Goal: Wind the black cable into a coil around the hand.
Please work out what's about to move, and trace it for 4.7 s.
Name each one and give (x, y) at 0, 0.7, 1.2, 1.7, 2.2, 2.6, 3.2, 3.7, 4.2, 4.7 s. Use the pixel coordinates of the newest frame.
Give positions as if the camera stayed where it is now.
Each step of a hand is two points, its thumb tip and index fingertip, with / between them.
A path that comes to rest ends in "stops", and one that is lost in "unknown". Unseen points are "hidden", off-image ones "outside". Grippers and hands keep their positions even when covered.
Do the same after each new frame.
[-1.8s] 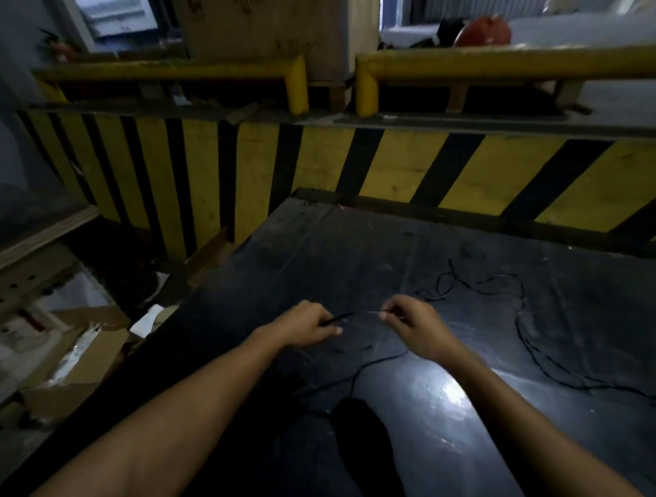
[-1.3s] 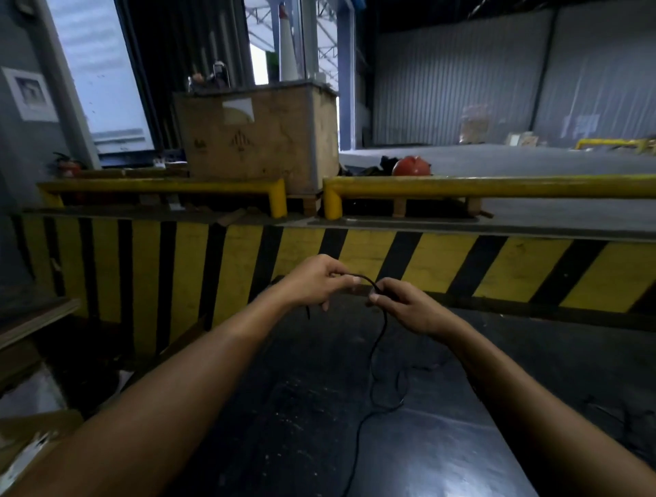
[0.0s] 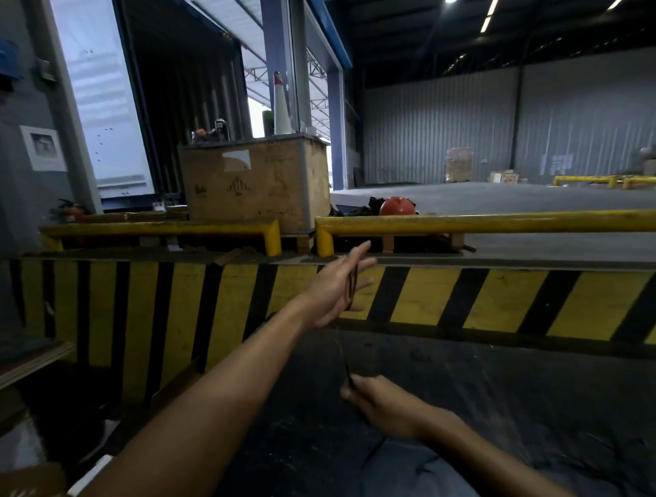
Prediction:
black cable: (345, 354) (365, 327) (383, 337) (376, 347) (398, 290) (379, 326) (364, 251) (371, 310) (326, 300) (359, 296)
left hand: (357, 248)/(369, 240) (370, 243)/(388, 236) (386, 324)/(406, 330) (373, 308)/(383, 305) (395, 248)/(423, 242) (386, 307)/(395, 311) (357, 216)/(373, 207) (386, 272)/(415, 280) (348, 279)/(354, 285) (344, 242)/(396, 237)
right hand: (339, 390)/(345, 406) (353, 390)/(358, 415) (421, 289)/(421, 295) (398, 351)/(400, 361) (386, 356)/(383, 377) (410, 307)/(412, 317) (373, 322)/(374, 354) (406, 255)/(408, 269) (360, 342)/(365, 358) (382, 353)/(379, 386)

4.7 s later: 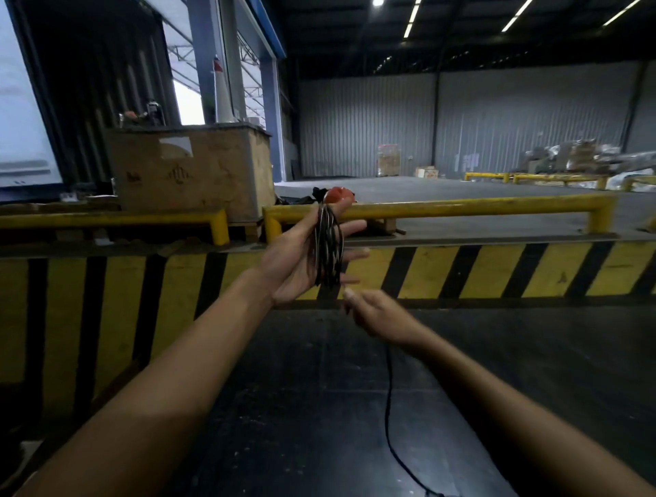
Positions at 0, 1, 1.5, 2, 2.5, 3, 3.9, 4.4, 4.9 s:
black cable: (328, 248) (332, 280) (337, 365) (334, 313) (370, 331) (373, 331) (372, 325) (376, 349) (369, 357)
left hand: (318, 205)/(354, 202) (339, 248)/(353, 240) (358, 329)/(384, 347) (345, 278)/(360, 275) (359, 278)/(385, 326) (348, 280)/(366, 319) (350, 278)/(357, 325) (374, 284)/(378, 310) (363, 312)/(359, 339)
right hand: (345, 290)/(342, 317) (334, 361)/(341, 386) (404, 289)/(408, 302) (347, 382)/(355, 384) (398, 285)/(387, 297) (400, 304)/(362, 315) (378, 310)/(364, 307) (367, 325)/(369, 334) (383, 347)/(377, 349)

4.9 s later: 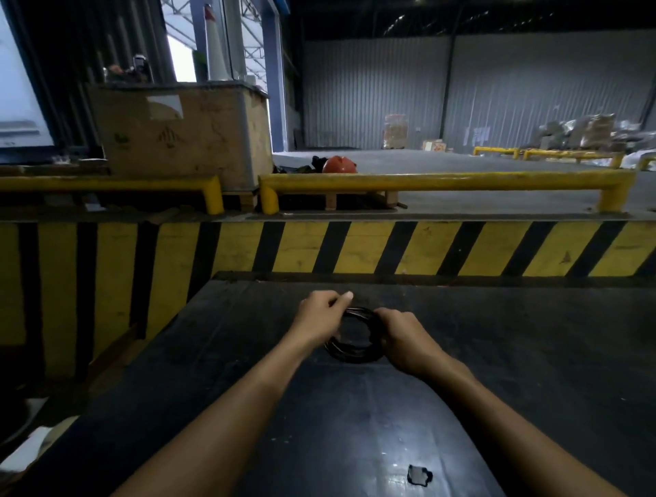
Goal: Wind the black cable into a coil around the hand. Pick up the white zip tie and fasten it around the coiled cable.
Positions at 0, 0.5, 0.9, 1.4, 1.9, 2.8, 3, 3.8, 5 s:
black cable: (356, 335) (338, 403) (332, 463) (361, 359) (361, 310) (383, 303) (393, 304) (388, 297) (384, 319)
white zip tie: (418, 475) (418, 475) (412, 472) (387, 302) (386, 263) (403, 252) (411, 256) (402, 261) (395, 286)
left hand: (352, 288)/(346, 315) (345, 361)/(343, 363) (346, 423)/(346, 413) (382, 321)/(381, 326) (384, 268)/(385, 276) (401, 251)/(392, 239) (411, 250)/(410, 268) (397, 245)/(390, 271) (387, 266)/(389, 294)
right hand: (371, 325)/(365, 327) (387, 383)/(386, 390) (409, 470)/(418, 479) (386, 306)/(388, 295) (389, 262)/(380, 256) (413, 242)/(404, 245) (416, 244)/(404, 254) (396, 293)/(392, 265) (402, 285)/(397, 282)

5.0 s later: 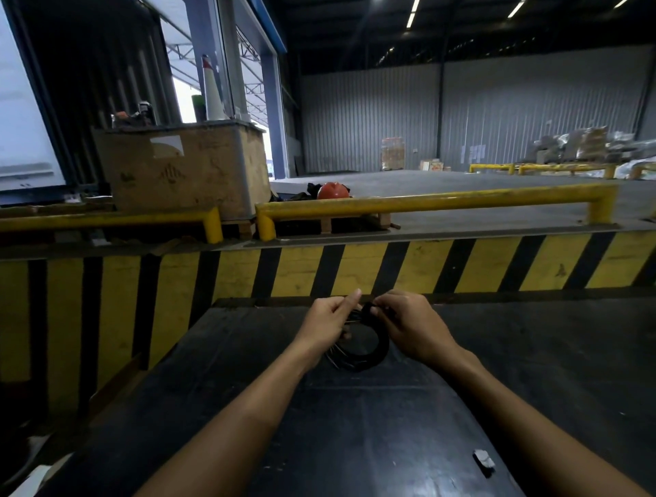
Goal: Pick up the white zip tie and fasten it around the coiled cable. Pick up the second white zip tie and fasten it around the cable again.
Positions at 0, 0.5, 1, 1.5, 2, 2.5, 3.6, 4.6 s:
black cable: (358, 339) (367, 345) (387, 400) (374, 435) (394, 421) (398, 357) (366, 340) (367, 335)
white zip tie: (365, 307) (386, 334) (405, 419) (384, 457) (400, 442) (403, 382) (367, 374) (365, 374)
white zip tie: (484, 459) (484, 459) (482, 456) (481, 453) (450, 391) (409, 328) (414, 292) (380, 296)
left hand: (358, 288)/(364, 314) (368, 336)/(371, 350) (385, 395)/(385, 389) (379, 418)/(376, 403) (403, 398)/(403, 399) (403, 331)/(409, 334) (369, 292)/(369, 315) (361, 284)/(376, 309)
right hand: (373, 306)/(370, 303) (397, 342)/(390, 335) (447, 423)/(445, 420) (475, 452)/(488, 470) (450, 395)/(455, 394) (411, 327)/(405, 324) (417, 289)/(420, 289) (376, 299)/(381, 295)

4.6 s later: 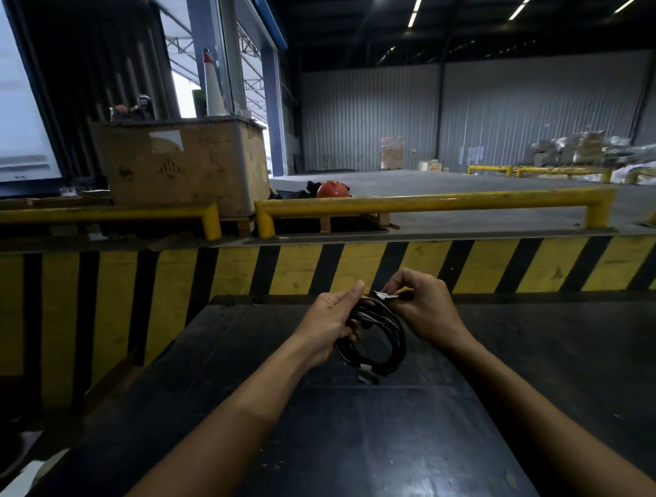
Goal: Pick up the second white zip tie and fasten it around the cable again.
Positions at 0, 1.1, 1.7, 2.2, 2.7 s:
black cable: (370, 335) (365, 354) (370, 367) (398, 461) (423, 457)
white zip tie: (367, 373) (367, 383) (368, 396) (383, 486) (409, 463)
white zip tie: (384, 296) (362, 327) (369, 338) (408, 434) (443, 453)
left hand: (364, 284)/(379, 309) (362, 315)/(359, 321) (367, 329)/(370, 337) (407, 406)/(403, 421) (416, 466)/(414, 459)
right hand: (378, 299)/(384, 295) (375, 358)/(368, 334) (377, 352)/(373, 346) (404, 457)/(403, 441) (429, 472)/(439, 476)

